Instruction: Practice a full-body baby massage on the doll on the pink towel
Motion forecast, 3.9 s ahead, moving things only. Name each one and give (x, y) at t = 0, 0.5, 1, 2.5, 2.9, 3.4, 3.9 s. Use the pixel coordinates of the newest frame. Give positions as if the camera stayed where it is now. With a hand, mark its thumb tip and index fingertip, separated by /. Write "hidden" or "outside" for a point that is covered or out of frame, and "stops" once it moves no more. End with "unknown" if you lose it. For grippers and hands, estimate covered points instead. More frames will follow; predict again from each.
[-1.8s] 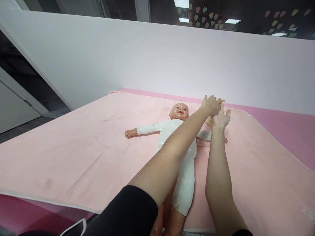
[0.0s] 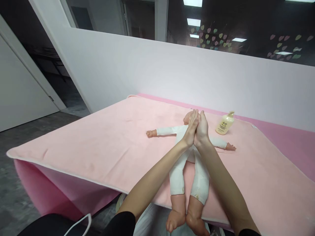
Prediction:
left hand: (195, 118)/(201, 110) (175, 118)/(186, 111) (201, 154)/(206, 156) (197, 153)/(205, 153) (185, 138)/(184, 131) (183, 137)/(186, 132) (191, 141)/(194, 137)

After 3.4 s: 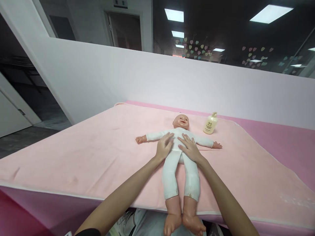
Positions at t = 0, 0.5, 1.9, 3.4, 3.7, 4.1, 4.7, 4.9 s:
left hand: (173, 140)/(175, 135) (180, 143)/(183, 139) (174, 140)/(172, 134) (178, 144)/(183, 140) (178, 140)/(177, 132) (165, 138)/(163, 131) unknown
right hand: (179, 146)/(177, 138) (189, 140)/(188, 136) (178, 152)/(172, 150) (187, 143)/(183, 138) (184, 136)/(185, 131) (197, 139)/(199, 136) (205, 141)/(208, 140) (209, 141)/(213, 141)

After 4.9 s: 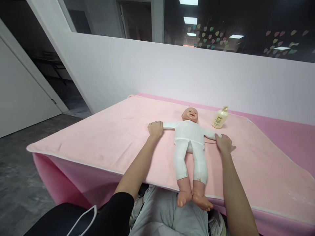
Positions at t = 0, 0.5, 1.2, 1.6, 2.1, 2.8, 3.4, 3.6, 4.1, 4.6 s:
left hand: (161, 124)/(162, 126) (156, 121)/(159, 115) unknown
right hand: (217, 134)/(221, 135) (233, 136)/(236, 133) (208, 135)/(208, 134) (213, 130)/(210, 132) unknown

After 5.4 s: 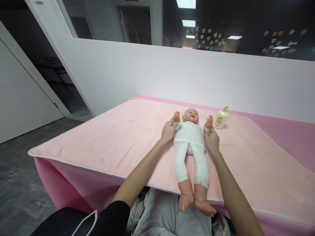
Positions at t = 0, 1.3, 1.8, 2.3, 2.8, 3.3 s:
left hand: (176, 124)/(174, 117) (170, 121)/(167, 117) (163, 122)/(162, 120) (143, 122)/(135, 118) (189, 137)/(194, 137) (178, 131)/(179, 132)
right hand: (205, 132)/(207, 127) (208, 131)/(209, 129) (216, 132)/(218, 132) (234, 140)/(242, 139) (205, 136)/(203, 136) (210, 134)/(212, 134)

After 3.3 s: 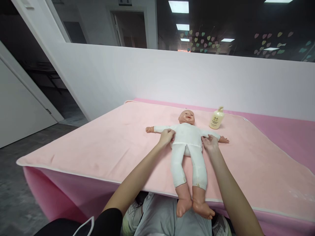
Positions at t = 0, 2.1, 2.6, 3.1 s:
left hand: (175, 132)/(176, 133) (171, 124)/(172, 123) unknown
right hand: (207, 134)/(208, 135) (201, 131)/(201, 133) unknown

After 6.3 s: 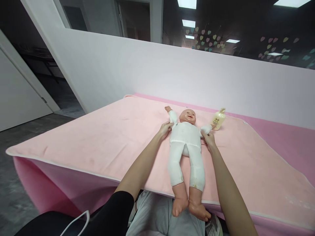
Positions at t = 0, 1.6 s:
left hand: (174, 124)/(175, 122) (152, 119)/(148, 120)

